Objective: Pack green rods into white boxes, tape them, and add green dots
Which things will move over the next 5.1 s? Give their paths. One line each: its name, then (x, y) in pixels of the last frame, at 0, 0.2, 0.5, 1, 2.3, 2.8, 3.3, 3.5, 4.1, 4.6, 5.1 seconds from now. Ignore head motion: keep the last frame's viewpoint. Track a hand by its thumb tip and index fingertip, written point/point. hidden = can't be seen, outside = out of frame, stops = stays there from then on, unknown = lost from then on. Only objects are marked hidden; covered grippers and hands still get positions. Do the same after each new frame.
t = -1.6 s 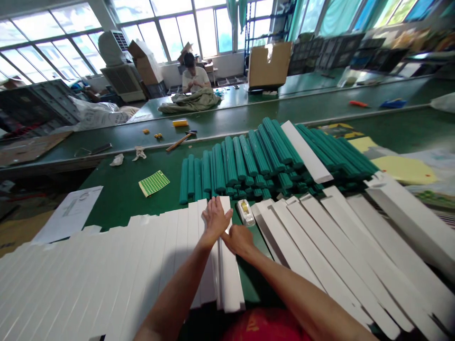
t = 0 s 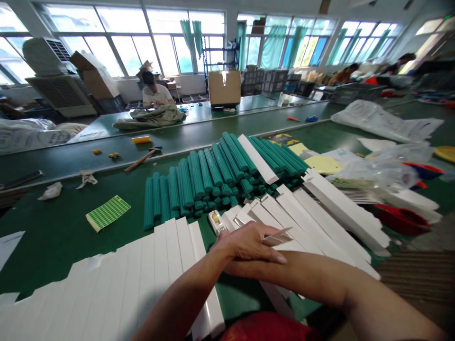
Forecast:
long white box: (274, 242) (228, 232) (221, 246) (196, 233) (208, 211) (205, 211) (217, 211) (212, 210) (204, 214) (200, 216) (201, 216)
left hand: (285, 263)/(286, 238) (247, 225)/(247, 220) (218, 225)/(222, 218) (203, 222)/(192, 214) (217, 207)/(199, 192) (217, 205)/(195, 188) (227, 213)/(199, 194) (225, 213)/(193, 196) (198, 210)/(203, 198) (196, 209)/(197, 196) (197, 208)/(199, 194)

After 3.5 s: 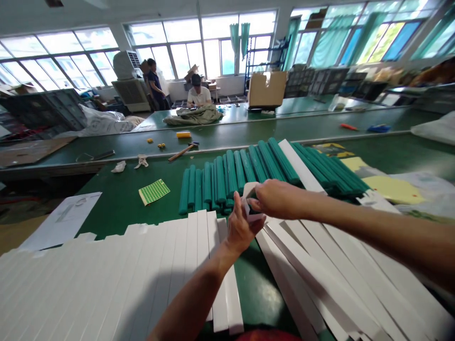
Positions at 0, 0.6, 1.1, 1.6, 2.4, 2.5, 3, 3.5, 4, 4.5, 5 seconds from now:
long white box: (252, 210) (244, 212) (242, 213) (240, 214) (241, 216) (241, 217) (234, 222) (235, 223) (235, 226) (236, 224) (241, 216)
left hand: (263, 217)/(235, 193) (240, 207)/(244, 196) (239, 205)/(239, 194) (239, 205)/(242, 192) (241, 210)/(244, 194) (241, 210)/(244, 195) (226, 218)/(235, 203) (233, 221)/(241, 207) (233, 221)/(241, 208) (235, 220)/(242, 207) (242, 220)/(248, 204)
right hand: (246, 200)/(265, 200) (250, 193)/(242, 193) (249, 198)/(242, 195) (232, 214)/(238, 196) (232, 216)/(234, 195) (232, 216)/(233, 195) (251, 225)/(248, 226) (247, 222)/(247, 228) (252, 237)/(253, 238) (249, 237)/(253, 241) (254, 231)/(258, 238)

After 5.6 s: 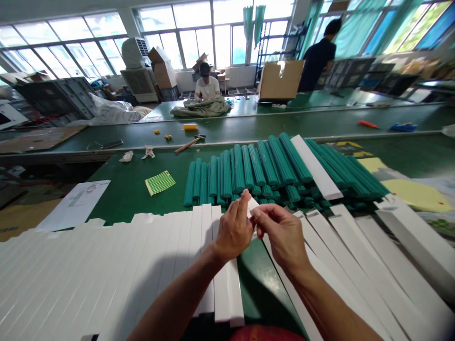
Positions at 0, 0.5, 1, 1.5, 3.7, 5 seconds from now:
long white box: (252, 212) (251, 213) (246, 214) (235, 264) (236, 282) (236, 282)
long white box: hidden hidden hidden hidden (246, 225) (245, 207)
left hand: (252, 216)/(248, 191) (249, 219)/(256, 200) (250, 210)/(237, 187) (232, 209)/(224, 203) (260, 208)/(241, 199) (256, 205)/(239, 195)
right hand: (254, 209)/(257, 211) (254, 207)/(262, 209) (243, 235)/(248, 228) (228, 249)/(236, 246) unknown

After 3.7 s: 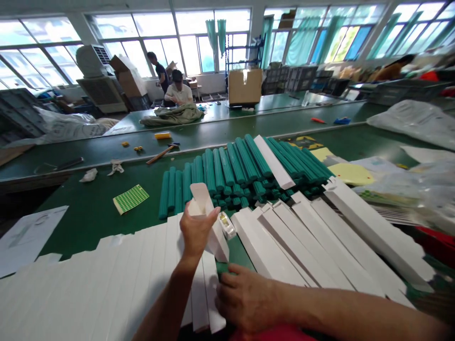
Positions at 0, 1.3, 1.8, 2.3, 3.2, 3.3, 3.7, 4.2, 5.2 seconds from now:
long white box: (210, 225) (210, 209) (218, 203) (226, 215) (222, 209) (219, 210) (217, 221) stops
bundle of green rods: hidden (284, 131) (274, 140) (257, 155) hidden hidden hidden hidden hidden
left hand: (221, 207)/(205, 202) (220, 204)/(204, 198) (233, 205)/(210, 196) (245, 215)/(217, 201) (221, 220)/(220, 202) (218, 213)/(223, 208) (216, 220)/(216, 201) (216, 216)/(218, 199) (215, 222)/(223, 206)

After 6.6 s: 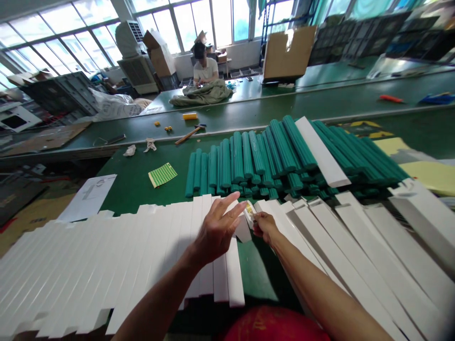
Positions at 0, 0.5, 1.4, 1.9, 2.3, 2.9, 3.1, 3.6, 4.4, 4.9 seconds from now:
long white box: (240, 224) (242, 225) (245, 215) (246, 210) (247, 214) (238, 214) (248, 235) (250, 246) (254, 239) (254, 239)
small white tape dispenser: (250, 213) (251, 213) (258, 215) (255, 214) (253, 213) (251, 212) (249, 211) (264, 215) (277, 266) (298, 261)
left hand: (235, 221)/(246, 205) (239, 223)/(250, 208) (248, 209)/(248, 185) (251, 211)/(238, 183) (247, 219)/(253, 198) (238, 198)/(222, 180) (240, 197)/(224, 179) (242, 200)/(228, 190) (270, 218)/(259, 204) (308, 236)/(294, 227)

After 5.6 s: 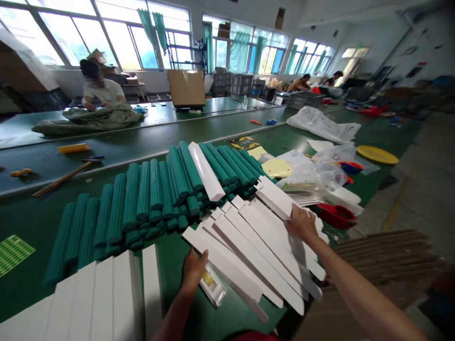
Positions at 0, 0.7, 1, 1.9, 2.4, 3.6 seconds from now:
long white box: (286, 206) hidden hidden outside outside (68, 296)
long white box: (206, 170) (206, 170) (206, 170) (210, 173) (192, 256) (163, 333)
left hand: (204, 251)/(199, 250) (206, 283)/(207, 246) (166, 269)/(162, 250) (62, 327)/(48, 316) outside (112, 256)/(97, 256)
right hand: (290, 218)/(293, 206) outside/(183, 333) outside (210, 187)/(215, 173) (219, 292)/(212, 257) (179, 334)/(180, 315)

